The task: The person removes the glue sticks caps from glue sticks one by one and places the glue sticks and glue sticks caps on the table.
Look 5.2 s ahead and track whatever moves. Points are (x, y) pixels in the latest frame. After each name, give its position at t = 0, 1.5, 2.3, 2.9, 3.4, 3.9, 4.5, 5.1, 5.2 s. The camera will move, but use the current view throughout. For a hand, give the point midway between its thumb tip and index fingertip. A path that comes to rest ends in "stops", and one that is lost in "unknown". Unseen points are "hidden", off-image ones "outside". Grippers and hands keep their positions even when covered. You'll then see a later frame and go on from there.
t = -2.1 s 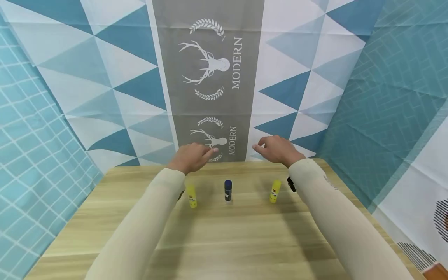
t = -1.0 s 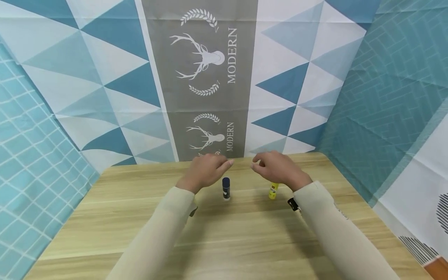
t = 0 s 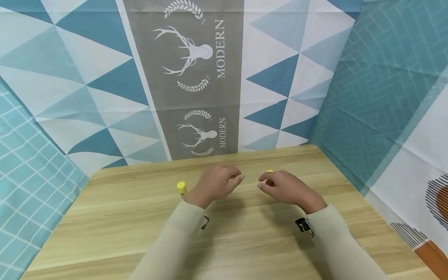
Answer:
yellow glue stick cap: (270, 171) (270, 171) (270, 171) (273, 173) (273, 173) (271, 176) (273, 176) (277, 178) (277, 178)
left hand: (238, 179) (254, 201) (262, 190) (269, 186) stops
right hand: (255, 186) (270, 195) (279, 196) (282, 196) (282, 196) (278, 196) (274, 191) (273, 186) (273, 186)

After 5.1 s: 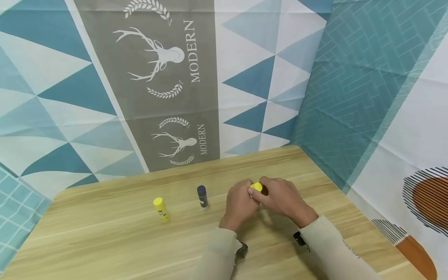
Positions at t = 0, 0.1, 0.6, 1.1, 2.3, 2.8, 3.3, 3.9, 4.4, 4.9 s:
yellow glue stick cap: (257, 187) (258, 187) (259, 189) (259, 193) (254, 196) (254, 196) (258, 195) (261, 199) stops
right hand: (255, 195) (255, 195) (256, 194) (255, 198) (250, 201) (250, 201) (254, 199) (255, 204) stops

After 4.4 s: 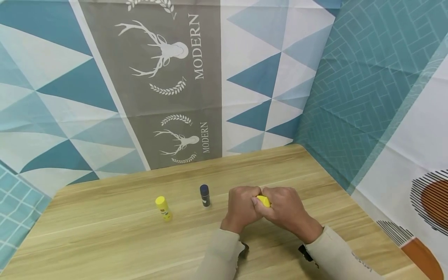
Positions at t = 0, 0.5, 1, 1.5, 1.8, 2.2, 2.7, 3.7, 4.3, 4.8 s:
yellow glue stick: hidden hidden hidden hidden hidden hidden hidden (263, 197) (262, 198) (255, 186)
yellow glue stick cap: (264, 201) (264, 202) (267, 205) (265, 197) (263, 196) (263, 195) (267, 192) (270, 192) (269, 191) (325, 157)
left hand: (256, 203) (258, 203) (260, 204) (257, 202) (257, 202) (254, 200) (257, 202) (261, 205) (258, 203) (252, 191)
right hand: (260, 205) (261, 206) (258, 208) (258, 202) (257, 201) (261, 199) (266, 197) (268, 198) (267, 197) (321, 164)

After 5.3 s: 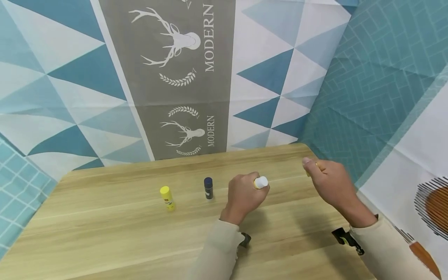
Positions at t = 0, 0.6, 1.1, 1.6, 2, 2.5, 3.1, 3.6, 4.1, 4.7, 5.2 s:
yellow glue stick cap: (318, 166) (307, 170) (303, 175) (296, 183) (294, 186) (288, 197) (283, 204) (282, 210) (280, 212) (279, 214) (278, 215)
right hand: (312, 173) (301, 177) (297, 181) (290, 189) (288, 191) (283, 202) (278, 208) (276, 215) (275, 218) (276, 222) (275, 222)

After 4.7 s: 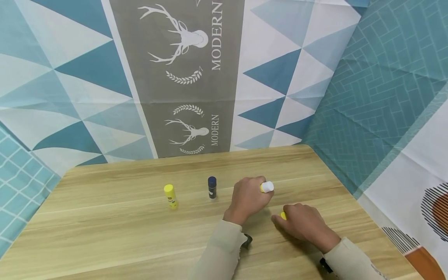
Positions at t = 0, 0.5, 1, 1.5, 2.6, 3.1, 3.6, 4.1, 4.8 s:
left hand: (263, 194) (263, 194) (263, 195) (263, 195) (267, 193) (267, 188) (270, 186) (273, 187) (274, 179)
right hand: (280, 223) (279, 223) (279, 224) (280, 224) (276, 205) (270, 201) (267, 200) (265, 201) (264, 197)

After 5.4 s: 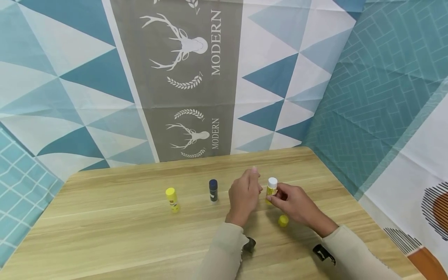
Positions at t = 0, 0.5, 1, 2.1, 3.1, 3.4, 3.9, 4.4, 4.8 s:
left hand: (254, 174) (256, 178) (255, 178) (256, 187) (207, 201) (209, 193) (215, 194) stops
right hand: (268, 201) (269, 198) (266, 197) (269, 202) (263, 207) (263, 208) (264, 212) (264, 215) (257, 218)

